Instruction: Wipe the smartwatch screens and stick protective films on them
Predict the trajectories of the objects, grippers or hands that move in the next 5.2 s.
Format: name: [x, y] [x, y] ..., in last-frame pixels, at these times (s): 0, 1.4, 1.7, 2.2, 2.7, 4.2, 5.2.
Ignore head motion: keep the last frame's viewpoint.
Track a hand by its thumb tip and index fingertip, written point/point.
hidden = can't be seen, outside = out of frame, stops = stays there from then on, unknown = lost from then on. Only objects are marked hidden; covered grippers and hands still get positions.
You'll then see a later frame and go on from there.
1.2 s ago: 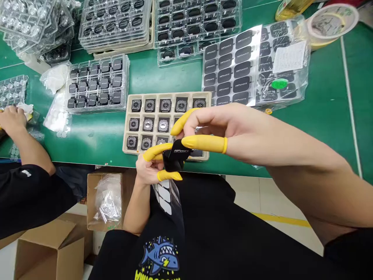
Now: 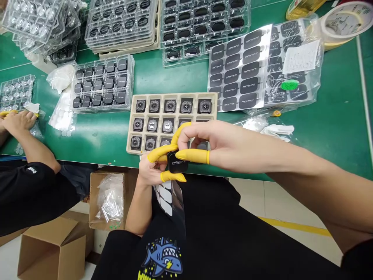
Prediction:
left hand: [183, 187]/[174, 147] [180, 187]/[173, 147] [182, 188]/[174, 147] [179, 187]/[173, 148] [179, 186]/[173, 147] [178, 179]/[172, 145] [178, 176]/[171, 148]
right hand: [177, 158]/[185, 157] [175, 157]/[184, 156] [176, 157]/[185, 156] [174, 158]/[185, 156] [175, 157]/[184, 157] [171, 169]/[175, 152] [163, 153]/[175, 157]

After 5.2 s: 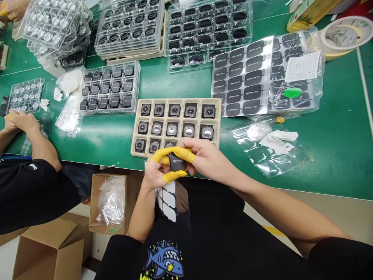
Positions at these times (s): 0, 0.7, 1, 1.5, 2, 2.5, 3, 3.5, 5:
black square smartwatch: [178, 162] [169, 160] [176, 149] [181, 157] [178, 160] [181, 164] [186, 165] [181, 162] [188, 147]
black protective film with logo: [178, 162] [169, 160] [172, 150] [180, 158] [181, 160] [183, 162] [185, 164] [180, 161] [186, 147]
clear backing sheet with films: [173, 202] [168, 200] [182, 192] [176, 200] [175, 204] [175, 206] [175, 204] [169, 204] [185, 191]
white wiping cloth: [279, 141] [282, 137] [282, 136] [259, 143] [188, 172] [189, 170] [210, 164] [202, 158] [326, 150]
left hand: [183, 179]/[176, 151] [173, 177]/[166, 150] [182, 162]/[167, 140] [187, 176]/[178, 146] [188, 181]/[182, 154] [189, 183]/[184, 153] [188, 185]/[184, 155] [185, 181]/[180, 151] [182, 146]/[179, 153]
right hand: [169, 156]/[181, 160] [256, 135]/[256, 130] [300, 138]/[307, 132] [247, 144]/[249, 140] [191, 163]/[179, 167] [196, 163]/[184, 165] [208, 159]/[197, 160] [201, 152]/[189, 153] [326, 154]/[331, 152]

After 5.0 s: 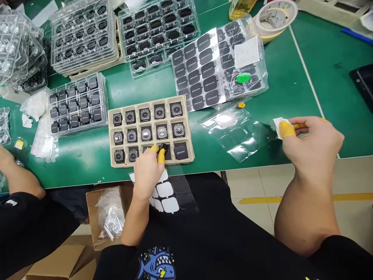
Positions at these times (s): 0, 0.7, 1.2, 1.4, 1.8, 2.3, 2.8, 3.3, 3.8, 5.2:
black square smartwatch: [148, 149] [148, 149] [148, 149] [149, 154] [148, 158] [142, 189] [143, 172] [149, 172] [154, 172] [149, 168]
clear backing sheet with films: [169, 194] [160, 200] [148, 204] [153, 198] [150, 198] [129, 214] [142, 226] [154, 210] [156, 206] [154, 203]
white wiping cloth: [280, 127] [281, 128] [278, 129] [277, 129] [277, 129] [277, 129] [277, 129] [277, 129] [277, 129] [294, 117]
left hand: [159, 151]/[158, 157] [159, 161]/[162, 154] [143, 166]/[144, 155] [149, 160]/[143, 152] [150, 163]/[148, 158] [143, 199]/[142, 179] [143, 184]/[145, 162] [161, 179]/[151, 159] [166, 180]/[153, 164] [160, 182]/[144, 162]
right hand: [281, 130]/[285, 127] [281, 130]/[286, 126] [252, 127]/[251, 118] [180, 146]/[176, 142] [165, 155]/[160, 153] [146, 190]/[134, 186] [143, 170]/[150, 164] [151, 168]/[150, 166] [155, 166]/[153, 168] [282, 115]/[295, 117]

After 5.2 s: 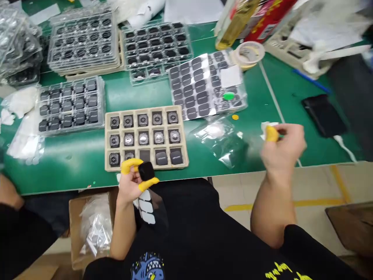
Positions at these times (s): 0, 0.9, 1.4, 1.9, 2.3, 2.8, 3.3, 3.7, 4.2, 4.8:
black square smartwatch: [146, 171] [152, 180] [151, 179] [140, 178] [142, 176] [141, 179] [142, 180] [132, 179] [139, 182] [140, 180]
clear backing sheet with films: [150, 207] [149, 218] [142, 217] [135, 221] [139, 221] [137, 224] [139, 225] [131, 225] [136, 228] [134, 228]
white wiping cloth: [268, 130] [140, 177] [136, 175] [156, 162] [137, 187] [148, 180] [135, 188] [149, 166] [130, 180] [132, 194]
left hand: [157, 186]/[140, 165] [159, 194]/[146, 168] [155, 194]/[144, 167] [147, 198]/[135, 169] [151, 200]/[138, 169] [149, 199]/[135, 169] [150, 203]/[142, 171] [140, 198]/[128, 171] [146, 202]/[134, 172] [145, 202]/[137, 170]
right hand: [258, 128]/[268, 131] [148, 172]/[144, 175] [143, 169]/[140, 172] [166, 159]/[160, 162] [148, 183]/[135, 190] [160, 175]/[146, 181] [144, 190]/[137, 189] [161, 164]/[151, 166] [140, 184]/[130, 183] [142, 197]/[133, 197]

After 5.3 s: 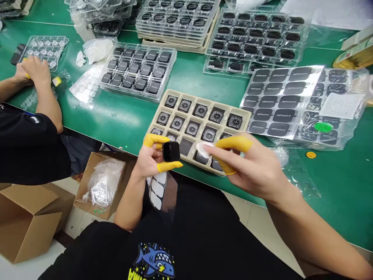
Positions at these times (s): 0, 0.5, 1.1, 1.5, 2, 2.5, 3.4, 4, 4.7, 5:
black square smartwatch: [171, 152] [178, 159] [176, 157] [179, 160] [170, 156] [178, 159] [177, 162] [183, 164] stops
clear backing sheet with films: [163, 193] [164, 201] [157, 198] [159, 200] [153, 193] [161, 200] [162, 204] stops
white wiping cloth: [204, 149] [182, 152] [211, 149] [186, 153] [202, 158] [195, 151] [225, 162] [204, 171] [215, 171] [203, 171]
left hand: [181, 169]/[166, 143] [182, 184]/[174, 147] [181, 183]/[171, 148] [184, 184]/[176, 148] [172, 178]/[168, 146] [179, 184]/[175, 148] [180, 187]/[171, 150] [187, 188]/[178, 152] stops
right hand: [219, 152]/[196, 149] [198, 149]/[178, 149] [233, 150]/[203, 151] [200, 153]/[181, 152] [218, 155]/[195, 159] [203, 151]/[184, 151] [220, 161]/[210, 162] [208, 171]/[192, 171] [216, 171]/[204, 174] [207, 174]/[195, 175]

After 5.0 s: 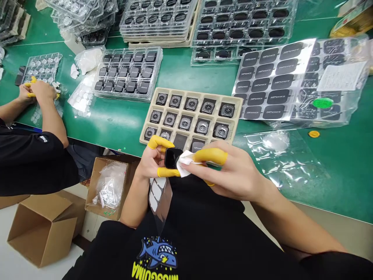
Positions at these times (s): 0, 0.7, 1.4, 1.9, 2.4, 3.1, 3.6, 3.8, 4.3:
black square smartwatch: [173, 159] [171, 158] [171, 158] [168, 154] [148, 137] [122, 147] [135, 141] [128, 144] [114, 146]
clear backing sheet with films: [160, 199] [158, 199] [157, 199] [158, 196] [179, 166] [167, 168] [173, 161] [174, 166] [158, 155]
white wiping cloth: [185, 163] [194, 162] [188, 161] [223, 139] [319, 162] stops
left hand: [179, 181]/[168, 148] [176, 180]/[167, 147] [177, 183]/[168, 147] [177, 173]/[163, 145] [168, 137]/[138, 135] [128, 142]/[118, 145] [141, 136]/[134, 140] [127, 140]/[127, 142] [111, 142]/[113, 144]
right hand: [196, 166]/[184, 168] [204, 161]/[192, 165] [201, 161]/[188, 163] [236, 140]/[225, 136] [300, 154]/[341, 140] [198, 152]/[182, 152] [186, 160]/[171, 164] [184, 164]/[171, 170] [174, 155]/[161, 164]

